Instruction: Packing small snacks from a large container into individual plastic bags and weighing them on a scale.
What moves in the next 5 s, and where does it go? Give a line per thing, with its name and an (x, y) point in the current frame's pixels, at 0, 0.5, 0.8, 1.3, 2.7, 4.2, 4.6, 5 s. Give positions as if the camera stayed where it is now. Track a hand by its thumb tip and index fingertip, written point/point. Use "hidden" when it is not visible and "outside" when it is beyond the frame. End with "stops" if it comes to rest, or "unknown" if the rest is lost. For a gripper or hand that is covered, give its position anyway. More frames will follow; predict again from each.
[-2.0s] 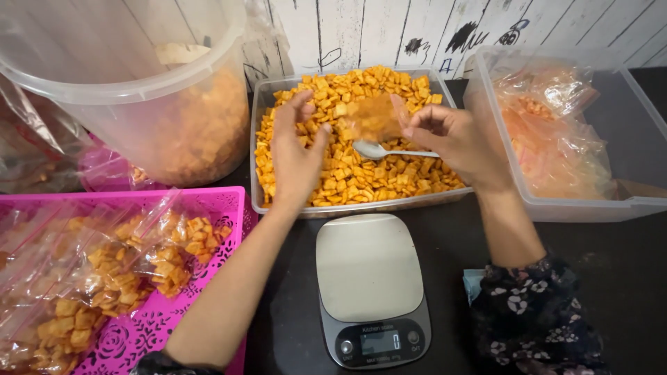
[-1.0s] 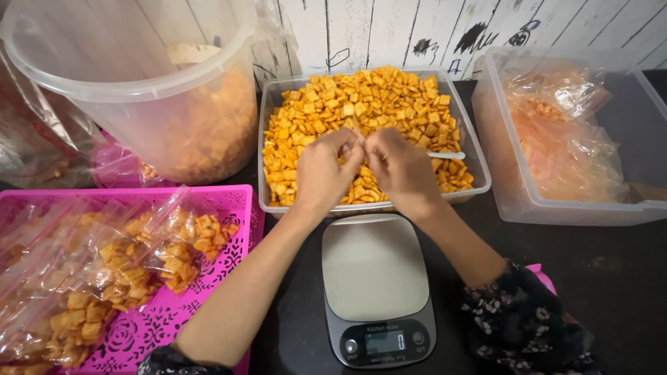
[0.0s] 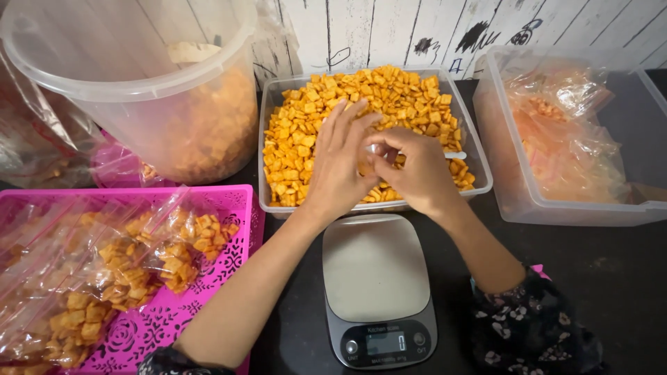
metal spoon: (443, 155) (443, 155) (403, 152) (451, 130) (441, 109) (396, 123) (450, 93) (414, 154)
small clear zip bag: (373, 151) (353, 145) (348, 142) (344, 150) (343, 145) (347, 143) (350, 150) (356, 154)
left hand: (376, 166)/(381, 117) (368, 153)/(364, 118) (362, 153)/(349, 102) (352, 156)/(349, 135) (364, 154)/(349, 126) (380, 150)/(364, 111) (357, 129)/(357, 95) (351, 123)/(371, 96)
right hand: (369, 160)/(363, 142) (400, 136)/(402, 131) (439, 151)/(432, 150) (459, 104)/(454, 102) (475, 87)/(470, 79) (427, 111)/(428, 104) (488, 69)/(500, 53) (421, 115)/(444, 79)

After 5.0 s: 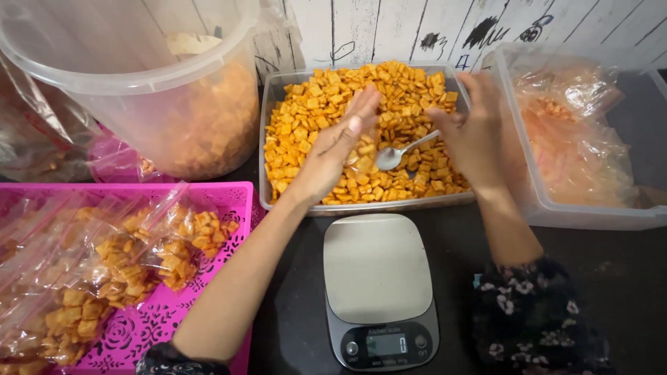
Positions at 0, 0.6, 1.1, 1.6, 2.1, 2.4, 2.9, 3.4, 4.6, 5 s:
small clear zip bag: (361, 152) (377, 173) (374, 263) (370, 263) (370, 263) (369, 265) (343, 229) (101, 311) hidden hidden
left hand: (357, 120)/(378, 92) (375, 149)/(377, 138) (357, 240)/(364, 233) (349, 223)/(350, 212) (346, 240)/(349, 220) (351, 249)/(356, 223) (334, 209)/(334, 209) (73, 303)/(82, 319) (355, 156)/(357, 143) (358, 168)/(363, 154)
right hand: (428, 112)/(453, 75) (383, 144)/(385, 139) (376, 241)/(374, 238) (404, 199)/(401, 197) (387, 226)/(383, 214) (371, 236)/(365, 219) (342, 199)/(344, 190) (405, 121)/(405, 117) (593, 131)/(585, 123) (549, 186)/(555, 150)

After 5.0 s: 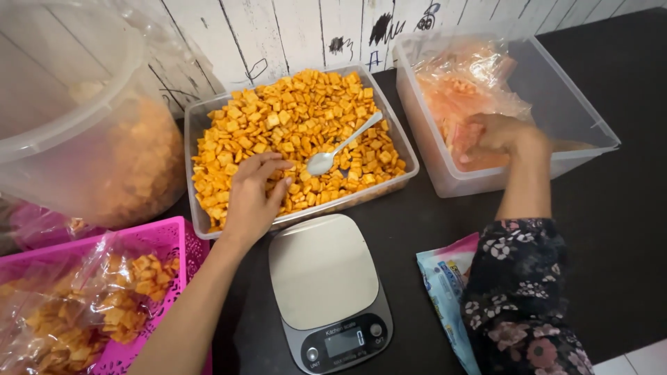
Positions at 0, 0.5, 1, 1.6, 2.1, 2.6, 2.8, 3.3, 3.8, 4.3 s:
small clear zip bag: hidden hidden hidden (368, 177) (368, 177) (368, 177) (368, 177) (353, 180) (282, 153) (280, 153)
small clear zip bag: hidden hidden (416, 61) (413, 84) (435, 97) (450, 113) stops
left hand: (287, 179)/(290, 165) (289, 184)/(293, 170) (305, 180)/(306, 165) (307, 183)/(307, 161) (311, 186)/(314, 170) (307, 186)/(312, 172) (308, 188)/(314, 172) (306, 185)/(310, 170) (288, 165)/(261, 128) (255, 152)/(243, 133)
right hand: (468, 157)/(469, 123) (495, 146)/(477, 146) (435, 69)/(442, 60) (433, 88)/(428, 82) (458, 88)/(453, 88) (435, 157)/(409, 135) (402, 175)/(392, 169) (387, 195)/(380, 176) (309, 143)/(309, 132) (315, 154)/(316, 145)

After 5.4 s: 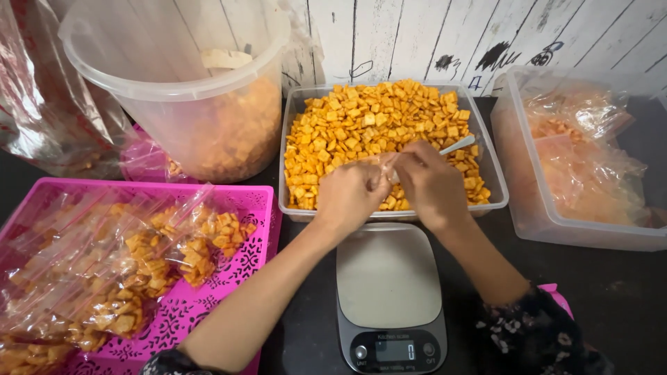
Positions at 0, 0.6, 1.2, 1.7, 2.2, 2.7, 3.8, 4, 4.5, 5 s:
metal spoon: (442, 152) (442, 152) (424, 160) (439, 68) (405, 82) (437, 127) (454, 145) (459, 129) (409, 150) (477, 120)
small clear zip bag: (384, 165) (393, 170) (332, 140) (327, 142) (327, 143) (337, 151) (368, 161) (368, 152) (380, 168) (374, 153)
left hand: (388, 176)/(373, 191) (390, 186)/(397, 142) (346, 144)/(336, 119) (336, 146)/(330, 127) (339, 155)/(328, 133) (341, 156)/(337, 139) (366, 162)/(368, 157) (372, 160)/(368, 148) (391, 174)/(383, 153) (387, 163)/(375, 135)
right hand: (395, 168)/(396, 169) (388, 177)/(386, 163) (444, 152)/(441, 146) (478, 81)/(464, 79) (438, 93)/(426, 92) (470, 125)/(451, 124) (488, 121)/(483, 113) (505, 108)/(503, 95) (427, 131)/(429, 103) (504, 104)/(496, 96)

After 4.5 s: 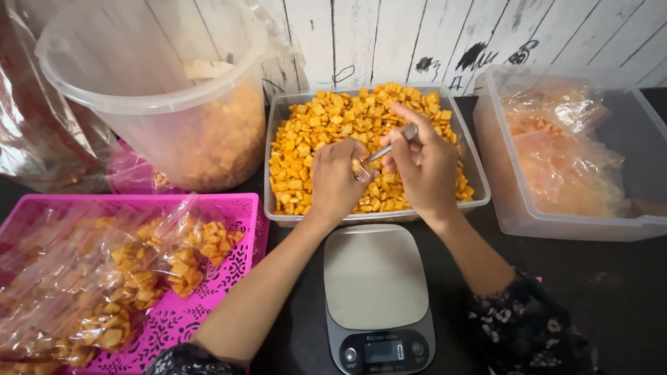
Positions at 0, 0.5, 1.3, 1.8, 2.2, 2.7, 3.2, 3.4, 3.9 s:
metal spoon: (382, 151) (451, 119) (420, 134) (390, 141) (454, 114) (432, 143) (421, 127) (390, 144) (412, 142)
small clear zip bag: (360, 170) (352, 155) (354, 159) (353, 157) (339, 173) (348, 164) (355, 161) (354, 162) (351, 170)
left hand: (373, 175)/(363, 155) (367, 164)/(354, 138) (359, 168)/(352, 146) (377, 165)/(360, 133) (343, 142)/(363, 117) (371, 159)/(366, 131) (371, 169)/(365, 131) (374, 170)/(365, 129) (356, 141)/(368, 120)
right hand: (399, 132)/(400, 105) (475, 103)/(468, 94) (464, 110)/(462, 98) (420, 132)/(420, 107) (490, 93)/(487, 76) (466, 121)/(464, 110) (465, 103)/(465, 86) (419, 129)/(418, 111) (438, 134)/(444, 114)

